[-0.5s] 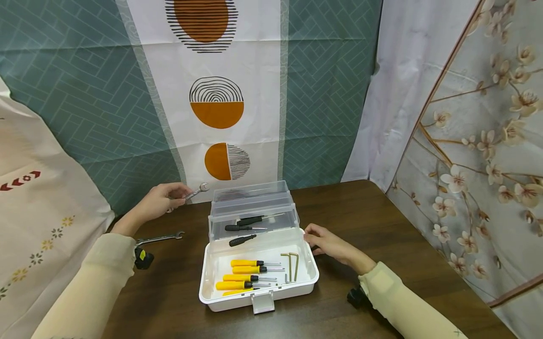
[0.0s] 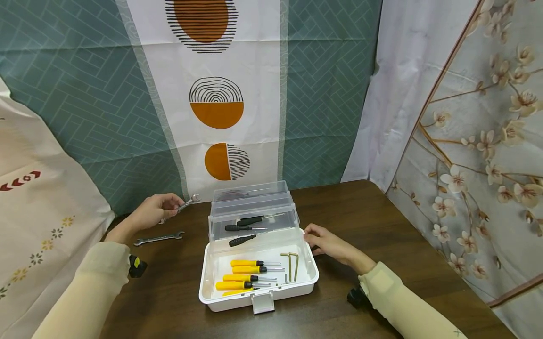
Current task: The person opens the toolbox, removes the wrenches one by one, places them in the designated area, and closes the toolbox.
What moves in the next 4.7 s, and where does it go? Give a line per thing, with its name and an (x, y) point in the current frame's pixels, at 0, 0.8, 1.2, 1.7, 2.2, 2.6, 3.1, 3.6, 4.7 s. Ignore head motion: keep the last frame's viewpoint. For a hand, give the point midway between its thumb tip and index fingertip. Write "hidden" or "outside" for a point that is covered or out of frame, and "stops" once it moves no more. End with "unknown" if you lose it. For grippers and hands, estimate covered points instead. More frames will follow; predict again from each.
small silver wrench: (181, 208) (185, 232) (187, 239) (185, 243) (185, 242) (185, 241) (186, 242) (173, 244) (173, 244)
left hand: (177, 210) (180, 234) (181, 241) (178, 245) (178, 244) (179, 243) (180, 244) (181, 238) (198, 222)

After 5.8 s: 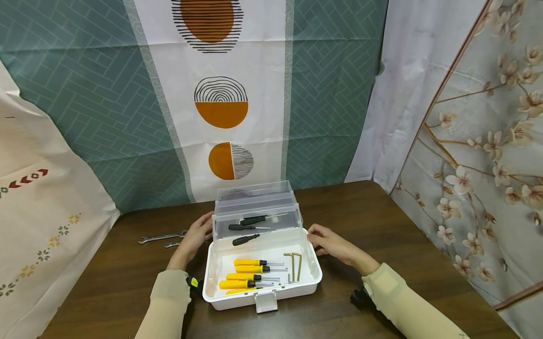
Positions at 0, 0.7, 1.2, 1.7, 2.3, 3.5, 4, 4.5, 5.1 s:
right hand: (304, 238) (304, 238) (304, 238) (307, 211) (298, 199) (292, 203) (292, 202) (293, 196) (294, 191)

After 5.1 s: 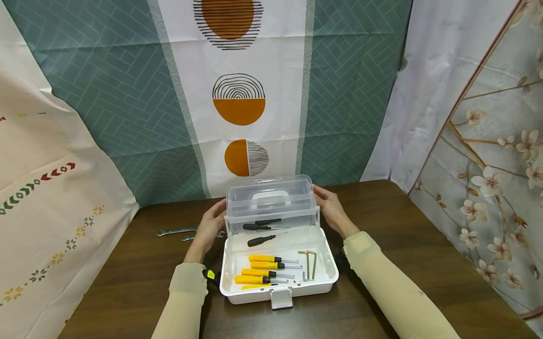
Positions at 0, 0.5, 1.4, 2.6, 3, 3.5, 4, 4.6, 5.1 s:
left hand: (226, 205) (225, 203) (220, 201) (218, 205) (217, 207) (216, 212) (214, 214) (216, 193) (226, 201)
right hand: (309, 190) (310, 187) (312, 187) (316, 190) (317, 193) (319, 197) (322, 203) (322, 207) (325, 210)

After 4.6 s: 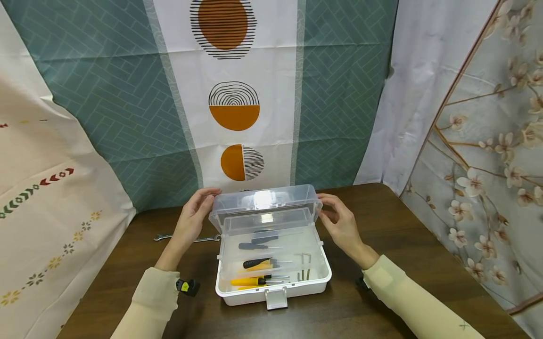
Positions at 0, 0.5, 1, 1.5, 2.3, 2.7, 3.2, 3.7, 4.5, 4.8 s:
white toolbox with clear lid: (271, 246) (271, 246) (270, 246) (270, 249) (270, 255) (270, 256) (271, 258) stops
left hand: (212, 196) (222, 203) (222, 205) (222, 212) (223, 230) (223, 244) (224, 258) (226, 270) (228, 282) (228, 284)
right hand: (315, 208) (317, 211) (316, 193) (302, 203) (306, 222) (308, 235) (309, 248) (310, 259) (313, 271) (312, 273)

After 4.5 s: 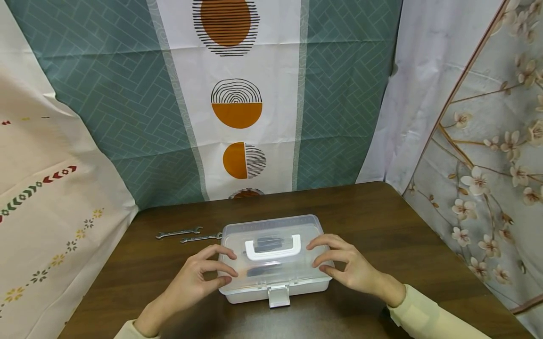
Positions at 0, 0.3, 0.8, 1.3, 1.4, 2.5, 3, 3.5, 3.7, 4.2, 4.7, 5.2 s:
left hand: (230, 280) (231, 282) (233, 283) (233, 283) (233, 282) (263, 292) (278, 314) (280, 320) (280, 321) (279, 324) (278, 327) (282, 330)
right hand: (315, 269) (315, 271) (309, 267) stops

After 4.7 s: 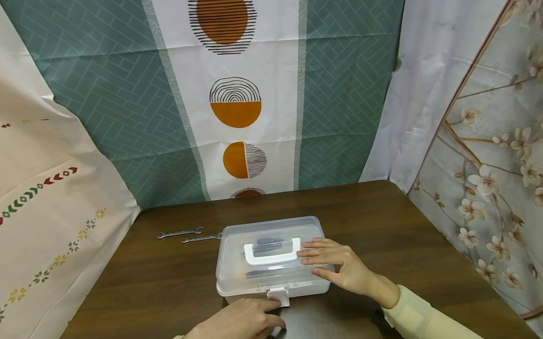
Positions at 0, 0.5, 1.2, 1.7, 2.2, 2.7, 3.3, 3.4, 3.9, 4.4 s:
left hand: (276, 330) (281, 333) (283, 326) (281, 303) (280, 296) (276, 295) (279, 293) (279, 292) (280, 295) (281, 298)

